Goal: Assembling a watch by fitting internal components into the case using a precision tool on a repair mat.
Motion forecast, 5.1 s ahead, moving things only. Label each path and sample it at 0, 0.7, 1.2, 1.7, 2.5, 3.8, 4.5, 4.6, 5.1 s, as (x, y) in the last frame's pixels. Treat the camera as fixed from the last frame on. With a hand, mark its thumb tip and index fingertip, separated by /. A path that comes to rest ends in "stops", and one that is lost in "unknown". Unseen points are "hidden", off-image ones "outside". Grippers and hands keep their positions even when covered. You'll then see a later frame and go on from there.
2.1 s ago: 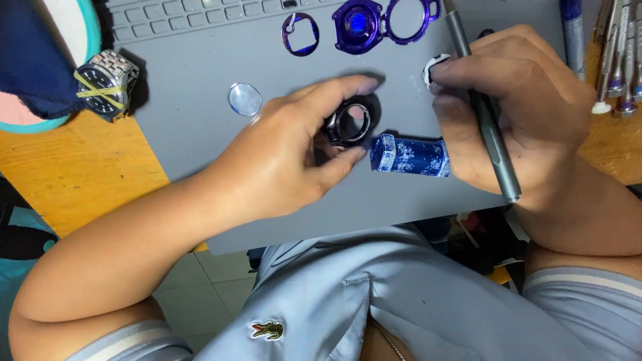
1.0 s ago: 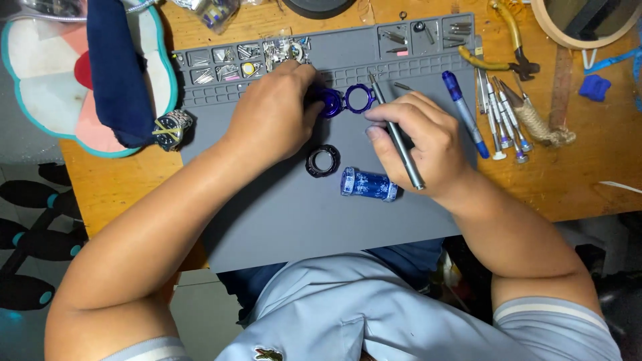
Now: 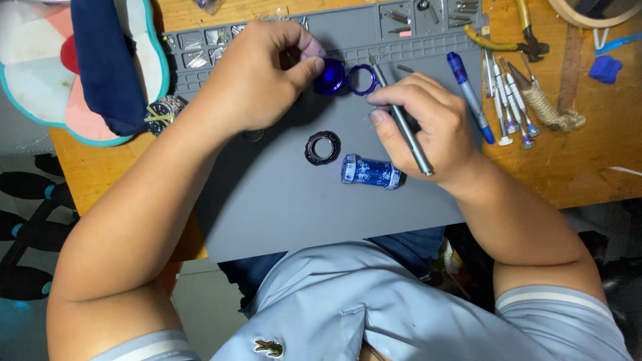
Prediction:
black watch case: (323, 147) (324, 150) (323, 143) (325, 157) (323, 146) (319, 137) stops
gray precision screwdriver: (401, 118) (395, 128) (377, 156) (391, 140) (402, 148) (397, 142) (386, 122) stops
left hand: (318, 62)/(313, 67) (330, 165)/(314, 117) (316, 150)/(310, 111) (320, 156)/(312, 116) (316, 148)/(320, 104) (307, 130)/(325, 106) (293, 108)/(331, 127) (293, 106)/(331, 124) (289, 104)/(313, 139)
right hand: (376, 112)/(374, 102) (373, 123)/(368, 115) (358, 153)/(354, 142) (359, 156)/(361, 132) (374, 158)/(372, 139) (362, 147)/(353, 132) (363, 128)/(355, 127) (362, 128)/(355, 128) (360, 132)/(352, 129)

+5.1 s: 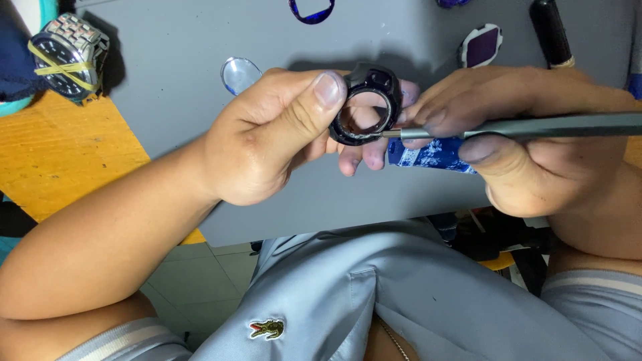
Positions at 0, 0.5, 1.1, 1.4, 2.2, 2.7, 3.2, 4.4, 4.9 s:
black watch case: (366, 106) (361, 116) (365, 121) (363, 122) (358, 124) (358, 120) (358, 109) (363, 120) (369, 115)
gray precision screwdriver: (520, 127) (518, 157) (505, 189) (510, 190) (508, 186) (504, 186) (502, 163) (519, 164) (518, 160)
left hand: (329, 88)/(367, 140) (324, 66)/(388, 130) (337, 74)/(415, 94) (337, 73)/(416, 100) (336, 71)/(407, 100) (336, 68)/(407, 96) (340, 63)/(413, 71) (385, 160)/(394, 82) (392, 155)/(399, 67)
right hand: (465, 137)/(441, 117) (483, 167)/(457, 145) (438, 180)/(444, 152) (442, 176)/(442, 145) (444, 186)/(450, 136) (437, 172)/(447, 131) (444, 152)/(441, 108) (443, 145)/(446, 115) (469, 166)/(456, 110)

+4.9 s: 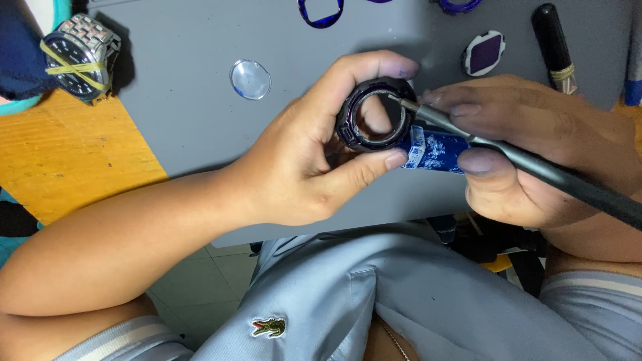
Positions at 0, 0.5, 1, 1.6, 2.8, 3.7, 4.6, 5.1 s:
black watch case: (377, 115) (374, 115) (370, 121) (373, 120) (385, 154) (360, 115) (376, 108) (376, 102)
gray precision screwdriver: (522, 160) (520, 163) (522, 153) (528, 139) (557, 176) (617, 248) (536, 209) (514, 178)
left hand: (400, 154)/(408, 69) (400, 153)/(403, 72) (395, 157)/(399, 81) (399, 160)/(408, 78) (411, 196)/(428, 114) (366, 106)/(406, 52) (395, 151)/(417, 57) (388, 141)/(416, 60)
right hand: (474, 167)/(462, 111) (464, 157)/(458, 112) (446, 130)/(440, 109) (470, 130)/(451, 98) (483, 168)/(460, 138) (555, 255)/(503, 186) (465, 200)/(456, 166) (436, 172)/(433, 137)

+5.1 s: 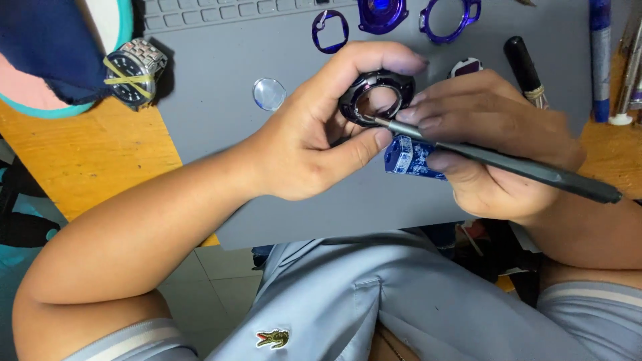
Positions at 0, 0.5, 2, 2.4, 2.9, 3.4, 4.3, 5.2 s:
black watch case: (377, 99) (376, 98) (378, 95) (384, 93) (413, 114) (400, 90) (389, 111) (380, 109)
gray precision screwdriver: (494, 158) (486, 157) (498, 129) (529, 173) (482, 168) (559, 124) (513, 144) (488, 137)
left hand: (388, 132)/(410, 65) (386, 130)/(407, 66) (393, 128)/(400, 55) (377, 142)/(397, 53) (391, 142)/(420, 68) (373, 94)/(397, 62) (397, 142)/(372, 93) (394, 131)/(357, 101)
right hand: (429, 156)/(425, 128) (424, 153)/(420, 132) (453, 131)/(436, 113) (466, 154)/(455, 133) (398, 140)/(416, 127) (566, 129)/(482, 118) (442, 121)/(437, 100) (417, 122)/(416, 103)

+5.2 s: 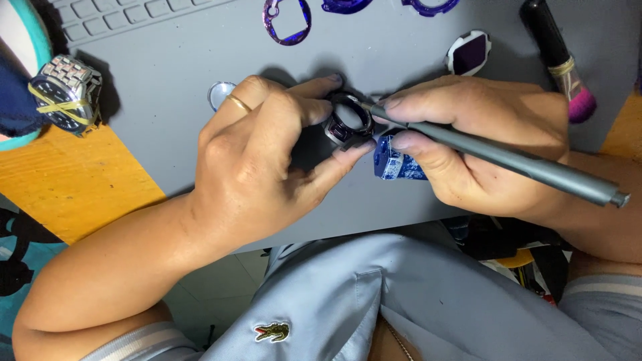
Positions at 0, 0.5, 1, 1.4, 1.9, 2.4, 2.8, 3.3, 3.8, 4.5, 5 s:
black watch case: (349, 119) (350, 119) (348, 122) (346, 119) (346, 125) (349, 156) (349, 129) (346, 124) (344, 125) (340, 128) (343, 136)
gray precision screwdriver: (492, 151) (449, 189) (432, 201) (420, 202) (411, 211) (418, 208) (473, 198) (458, 188) (455, 190) (424, 205) (463, 194)
left hand: (370, 145)/(319, 112) (366, 142)/(322, 117) (334, 151)/(335, 127) (318, 124)/(335, 124) (317, 134)/(330, 130) (338, 162)/(332, 148) (321, 136)/(330, 130) (320, 124)/(325, 127) (320, 121)/(326, 129) (320, 119)/(312, 138) (316, 128)/(319, 137)
right hand: (398, 133)/(398, 105) (379, 152)/(383, 125) (362, 161)/(375, 133) (360, 162)/(369, 135) (360, 171)/(368, 143) (366, 172)/(374, 148) (391, 154)/(402, 123) (383, 155)/(385, 129) (376, 154)/(379, 129) (369, 165)/(369, 141) (376, 153)/(383, 141)

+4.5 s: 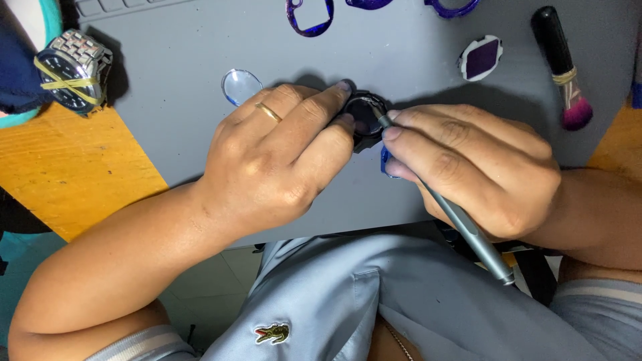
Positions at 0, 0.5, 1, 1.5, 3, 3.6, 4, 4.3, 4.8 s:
black watch case: (363, 118) (367, 126) (377, 113) (377, 110) (374, 108) (372, 108) (370, 113) (369, 117) (367, 120)
gray precision screwdriver: (443, 198) (480, 188) (542, 149) (526, 141) (507, 148) (492, 171) (464, 186) (442, 200) (450, 199)
left hand: (344, 108)/(333, 128) (342, 117)/(341, 127) (348, 112)/(356, 116) (343, 104)/(356, 109) (342, 99)/(352, 112) (343, 104)/(352, 110) (348, 108)/(350, 116) (352, 109)/(343, 123) (344, 109)/(333, 129)
right hand: (390, 157)/(390, 133) (393, 146)/(403, 134) (453, 133)/(438, 104) (434, 121)/(424, 100) (421, 131)/(416, 102) (402, 136)/(405, 114) (393, 140)/(399, 124) (386, 157)/(390, 137) (385, 155)/(394, 133)

